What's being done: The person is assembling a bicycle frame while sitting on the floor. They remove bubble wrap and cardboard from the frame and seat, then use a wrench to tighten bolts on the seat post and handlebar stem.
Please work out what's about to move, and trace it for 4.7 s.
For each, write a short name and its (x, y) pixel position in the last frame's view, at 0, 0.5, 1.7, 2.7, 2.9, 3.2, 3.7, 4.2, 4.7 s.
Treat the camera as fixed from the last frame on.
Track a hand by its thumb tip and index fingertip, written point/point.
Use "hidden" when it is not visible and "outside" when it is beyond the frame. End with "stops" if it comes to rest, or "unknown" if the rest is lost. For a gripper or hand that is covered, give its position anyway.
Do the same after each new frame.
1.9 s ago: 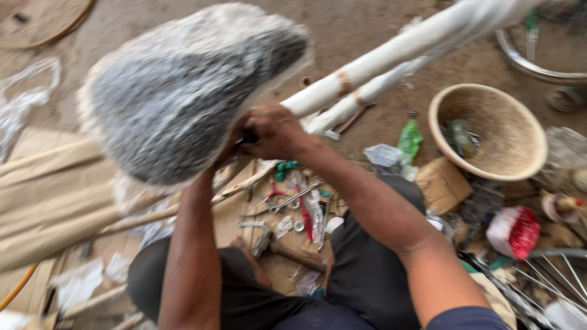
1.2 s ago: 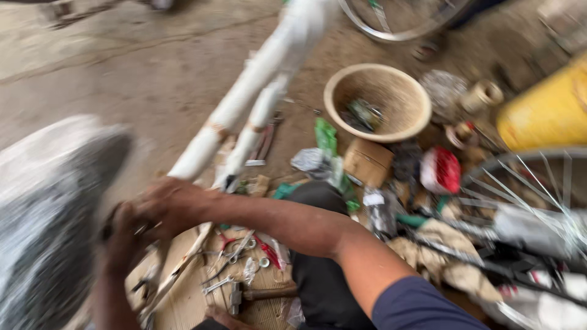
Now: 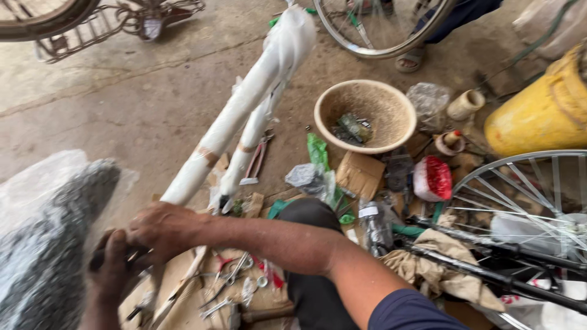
wrapped white bicycle frame with rear rack: (174, 198) (177, 193) (186, 196) (143, 225) (149, 226) (149, 220) (162, 206) (169, 202) (163, 200)
bubble-wrapped saddle with seat post: (50, 238) (41, 248) (49, 240) (24, 238) (16, 247) (22, 244) outside (94, 284) (268, 236)
black quick-release seat clamp bolt: (138, 253) (134, 254) (135, 248) (134, 240) (135, 252) stops
left hand: (118, 234)/(127, 235) (115, 241)/(121, 232) (106, 234)/(117, 231) (91, 221)/(109, 225) (80, 229)/(101, 233) (91, 225)/(109, 232) (81, 234)/(100, 245) (99, 292)/(106, 297) (264, 265)/(261, 261)
right hand: (140, 268)/(145, 246) (137, 270)/(143, 246) (132, 264)/(136, 247) (125, 270)/(136, 267) (132, 300)/(134, 289) (142, 309)/(132, 316) (135, 269)/(131, 237) (157, 190)/(160, 180) (180, 198)/(168, 177)

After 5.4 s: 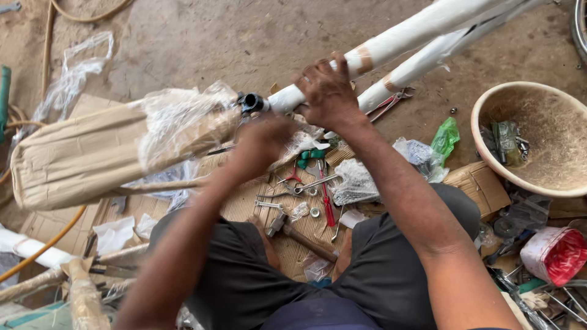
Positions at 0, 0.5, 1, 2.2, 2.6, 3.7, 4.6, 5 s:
black quick-release seat clamp bolt: (246, 112) (248, 122) (256, 128) (252, 127) (254, 129) (248, 130) (255, 126) (246, 132)
left hand: (287, 133)/(299, 124) (243, 89)/(242, 91) (246, 90)/(242, 101) (248, 90)/(246, 104) (243, 87)/(242, 100) (238, 90)/(244, 90) (245, 94)/(246, 96) (248, 97)/(248, 101)
right hand: (300, 108)/(296, 80) (255, 129)/(257, 129) (252, 135)/(253, 139) (234, 138)/(229, 150) (275, 128)/(270, 128) (254, 123)/(231, 137) (258, 145)/(254, 142) (231, 161)/(227, 157)

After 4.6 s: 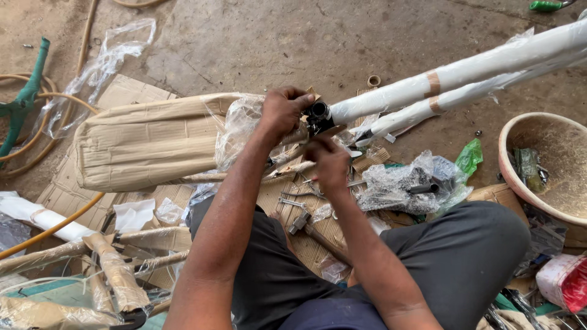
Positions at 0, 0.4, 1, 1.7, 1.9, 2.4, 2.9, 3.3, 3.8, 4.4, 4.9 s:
wrapped white bicycle frame with rear rack: (342, 113) (343, 117) (345, 123) (349, 126) (349, 129) (349, 131) (349, 132) (348, 131) (349, 130) (351, 121) (351, 121)
black quick-release seat clamp bolt: (311, 129) (307, 134) (318, 137) (324, 143) (326, 145) (326, 146) (329, 148) (327, 148) (328, 152) (330, 159) (334, 159)
left hand: (310, 97)/(309, 99) (317, 100)/(313, 105) (309, 99)/(310, 108) (302, 106)/(308, 107) (293, 108)/(296, 100) (304, 101)/(307, 108) (317, 117)/(319, 116) (324, 118)/(322, 117) (323, 104)/(311, 113) (312, 106)/(314, 113) (330, 134)/(330, 133)
right hand: (312, 148)/(308, 145) (289, 160)/(288, 156) (309, 141)/(309, 140) (310, 146)/(313, 144) (312, 148)/(314, 146) (311, 150)/(313, 148) (311, 151)/(313, 151) (312, 151)/(314, 150) (315, 154)/(321, 157) (315, 161)/(322, 165) (322, 166)/(328, 169)

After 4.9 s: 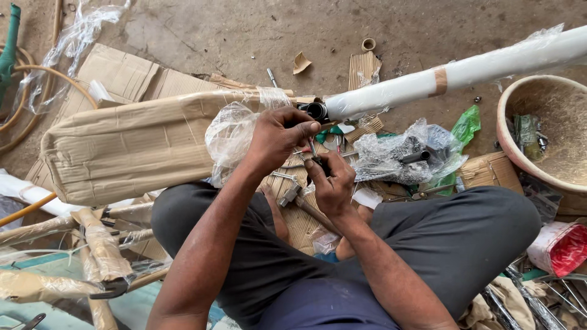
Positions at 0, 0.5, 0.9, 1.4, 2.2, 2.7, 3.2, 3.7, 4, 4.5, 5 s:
wrapped white bicycle frame with rear rack: (336, 107) (336, 107) (336, 107) (336, 107) (336, 107) (337, 108) (325, 109) (324, 97) (323, 93) (321, 84) (313, 76)
black quick-release seat clamp bolt: (316, 158) (320, 153) (324, 152) (330, 148) (313, 167) (322, 162) (316, 180) (310, 198) stops
left hand: (316, 125)/(317, 123) (319, 128)/(322, 123) (322, 122)/(323, 125) (321, 135)/(326, 124) (297, 115)/(305, 108) (308, 116)/(305, 107) (294, 116)/(286, 113) (143, 120)/(115, 109) (140, 114)/(114, 99) (220, 83)/(218, 51) (234, 77)/(210, 58)
right hand: (309, 160)/(315, 162) (319, 161)/(315, 167) (328, 160)/(323, 164) (330, 158)/(330, 167) (316, 179)/(318, 182) (320, 171)/(326, 165) (402, 96)/(400, 78) (407, 79)/(407, 66) (403, 75)/(413, 63) (401, 71)/(396, 35) (335, 162)/(338, 160)

